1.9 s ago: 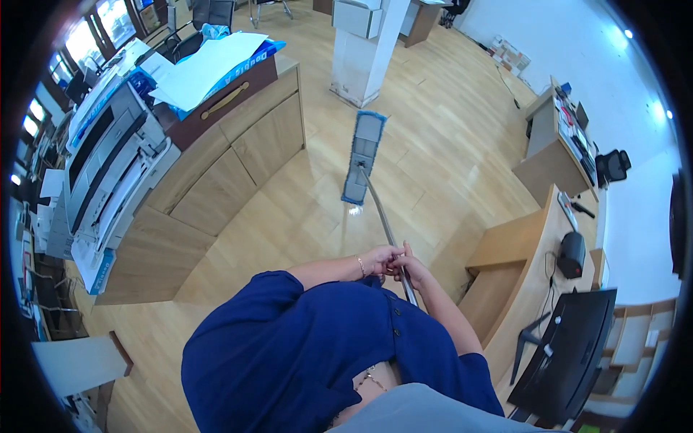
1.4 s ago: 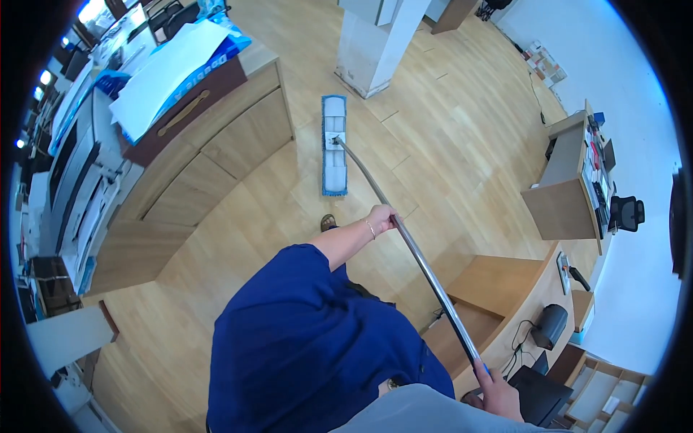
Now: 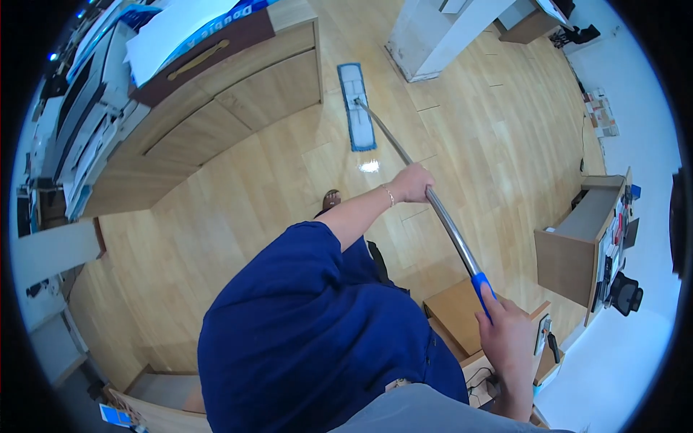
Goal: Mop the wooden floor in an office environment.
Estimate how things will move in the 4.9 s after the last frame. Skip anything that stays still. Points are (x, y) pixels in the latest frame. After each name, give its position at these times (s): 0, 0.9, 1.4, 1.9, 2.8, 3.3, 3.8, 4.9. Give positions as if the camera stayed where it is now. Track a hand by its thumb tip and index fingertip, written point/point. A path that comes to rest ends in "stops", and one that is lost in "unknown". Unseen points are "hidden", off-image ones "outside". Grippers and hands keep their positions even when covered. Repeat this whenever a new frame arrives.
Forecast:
flat mop with metal pole and blue grip: (402, 154) (185, 312) (162, 326) (282, 322) (442, 105) (417, 42) (496, 85) (545, 68)
left hand: (430, 196)/(423, 190) (266, 294)/(256, 291) (204, 299)/(197, 304) (337, 310)/(331, 306) (437, 148)/(435, 145) (407, 78)/(401, 76) (503, 147)/(499, 144) (531, 94)/(525, 90)
right hand: (486, 321)/(491, 292) outside (191, 395)/(183, 391) outside (517, 232)/(519, 226) (479, 103)/(478, 96) (626, 186)/(624, 183) (593, 120)/(593, 118)

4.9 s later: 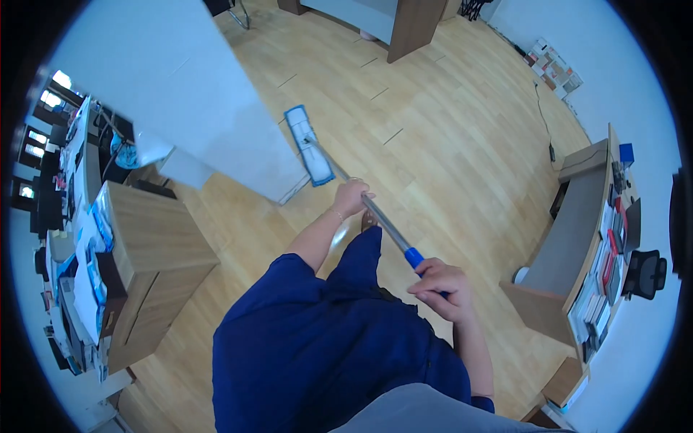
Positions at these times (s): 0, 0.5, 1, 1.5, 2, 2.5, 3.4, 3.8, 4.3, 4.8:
flat mop with metal pole and blue grip: (342, 174) (362, 109) (442, 134) (378, 49) (385, 52) (399, 37) outside (345, 8) (399, 23) (306, 16)
left hand: (372, 198)/(361, 198) (387, 154)/(384, 151) (494, 189)/(488, 187) (391, 84)/(390, 83) (414, 83)/(412, 83) (444, 62)/(443, 65) (331, 10)/(331, 10) (364, 28)/(362, 27) (447, 30)/(445, 31) (322, 43)/(321, 42)
right hand: (416, 295)/(413, 292) (472, 170)/(470, 175) (599, 217)/(590, 218) (454, 67)/(447, 68) (476, 60)/(474, 66) (508, 39)/(513, 42) outside (402, 3)/(400, 7) outside (370, 0)/(367, 2)

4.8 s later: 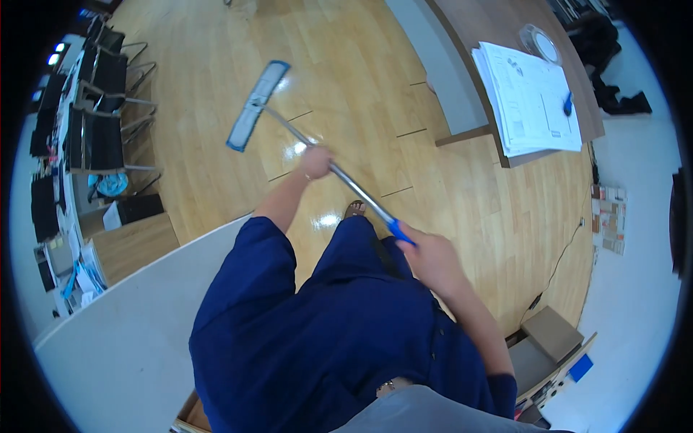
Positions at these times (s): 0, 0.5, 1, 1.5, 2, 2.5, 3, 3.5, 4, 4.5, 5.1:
flat mop with metal pole and blue grip: (303, 140) (395, 211) (467, 325) (521, 294) (578, 243) (607, 217) (617, 191) (616, 163) (608, 119) (601, 83) (578, 94)
left hand: (328, 170)/(327, 168) (404, 244)/(404, 239) (455, 350)/(455, 347) (494, 309)/(491, 307) (554, 264)/(551, 259) (591, 234)/(590, 233) (605, 207)/(602, 205) (612, 182)/(610, 180) (602, 136)/(600, 135) (602, 95)/(598, 94) (627, 165)/(618, 163)
right hand: (408, 248)/(408, 230) (487, 352)/(490, 339) outside (501, 407)/(507, 401) (570, 339)/(576, 332) (620, 297)/(623, 292) (633, 260)/(635, 257) (647, 223)/(648, 220) (644, 170)/(644, 166) (616, 110)/(611, 101) (593, 131)/(591, 134)

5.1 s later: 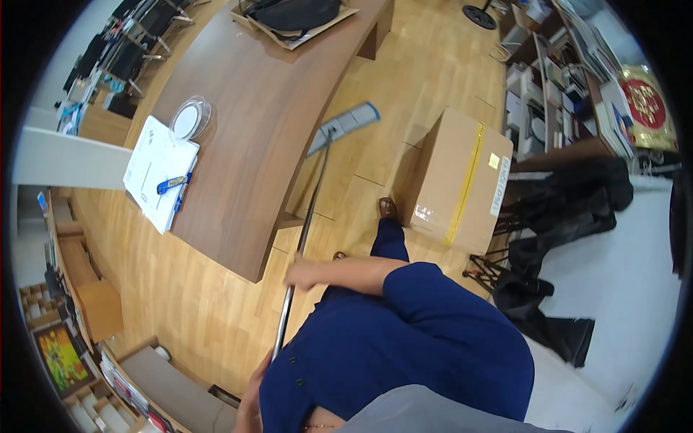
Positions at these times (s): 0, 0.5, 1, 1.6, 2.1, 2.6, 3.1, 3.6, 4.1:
flat mop with metal pole and blue grip: (307, 222) (341, 178) (363, 122) (415, 95) (455, 32) (409, 72) (414, 44) (420, 45) (356, 113)
left hand: (273, 368)/(271, 350) (297, 333)/(289, 309) (335, 221)/(330, 207) (337, 141)/(344, 133) (437, 43)/(431, 47) (359, 82)/(347, 101) (392, 48)/(388, 61) (412, 76)/(405, 73) (341, 208)/(336, 198)
right hand: (301, 288)/(293, 288) (325, 251)/(323, 244) (357, 175)/(355, 170) (383, 140)/(383, 138) (442, 62)/(440, 63) (387, 110)/(386, 111) (408, 79)/(406, 80) (419, 82)/(418, 83) (361, 154)/(362, 153)

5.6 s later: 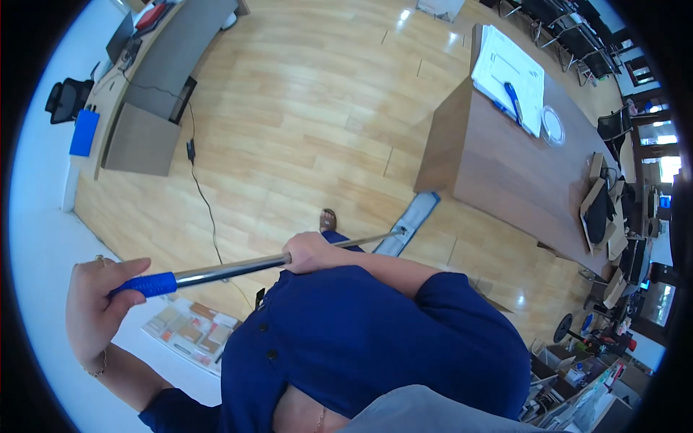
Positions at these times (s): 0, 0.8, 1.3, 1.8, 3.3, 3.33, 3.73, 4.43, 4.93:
flat mop with metal pole and blue grip: (342, 245) (293, 69) outside outside outside outside (557, 14) (601, 62) (604, 71)
left hand: (139, 295)/(141, 267) outside outside outside outside outside (582, 9)/(579, 7) (616, 46)/(613, 44) unknown
right hand: (287, 268)/(296, 262) (311, 125)/(320, 132) (316, 36)/(325, 37) (364, 0)/(373, 8) (502, 4)/(499, 8) (505, 6)/(502, 10) (536, 25)/(537, 27) (586, 67)/(587, 70) (597, 59)/(597, 62)

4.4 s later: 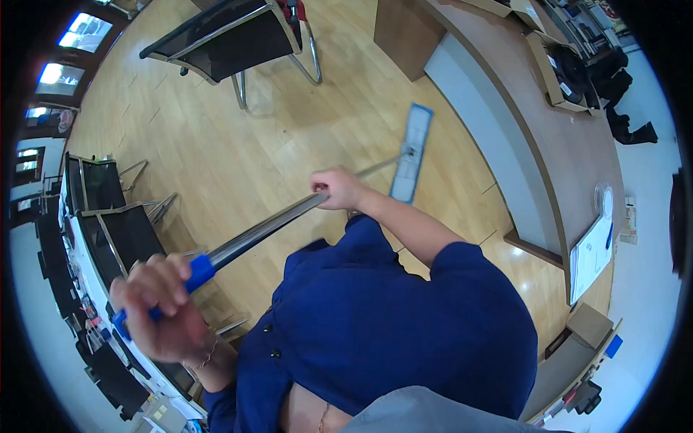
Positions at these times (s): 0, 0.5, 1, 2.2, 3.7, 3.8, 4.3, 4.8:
flat mop with metal pole and blue grip: (305, 205) (192, 165) (281, 153) (177, 129) (232, 260) (222, 238) (232, 277) (217, 332)
left hand: (124, 304)/(149, 315) (35, 272)/(43, 274) (76, 124)/(90, 133) (48, 117)/(54, 111) (133, 174)/(155, 169) (124, 143)/(144, 136) (149, 187)/(165, 183) (184, 290)/(198, 294)
right hand: (313, 203)/(317, 193) (162, 209)/(166, 202) (244, 157)/(252, 154) (158, 123)/(162, 122) (236, 222)/(241, 223) (216, 195)/(221, 194) (234, 234)/(242, 235) (183, 305)/(200, 305)

